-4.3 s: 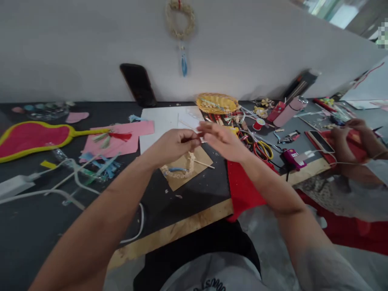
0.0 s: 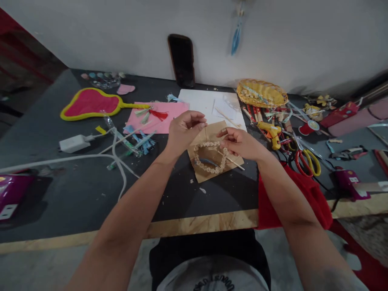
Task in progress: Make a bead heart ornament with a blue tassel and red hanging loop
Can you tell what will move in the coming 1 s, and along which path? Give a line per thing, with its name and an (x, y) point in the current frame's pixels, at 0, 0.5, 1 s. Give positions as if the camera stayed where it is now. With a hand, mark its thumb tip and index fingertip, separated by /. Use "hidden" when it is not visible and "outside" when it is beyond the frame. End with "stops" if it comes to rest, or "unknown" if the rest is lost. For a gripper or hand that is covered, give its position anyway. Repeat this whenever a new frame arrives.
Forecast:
thin red thread: (206, 133) (213, 111) (211, 140)
left hand: (206, 126)/(204, 118) (207, 113)/(207, 97) (206, 146)/(206, 143)
right hand: (221, 143)/(217, 139) (207, 130)/(208, 135) (215, 139)/(217, 145)

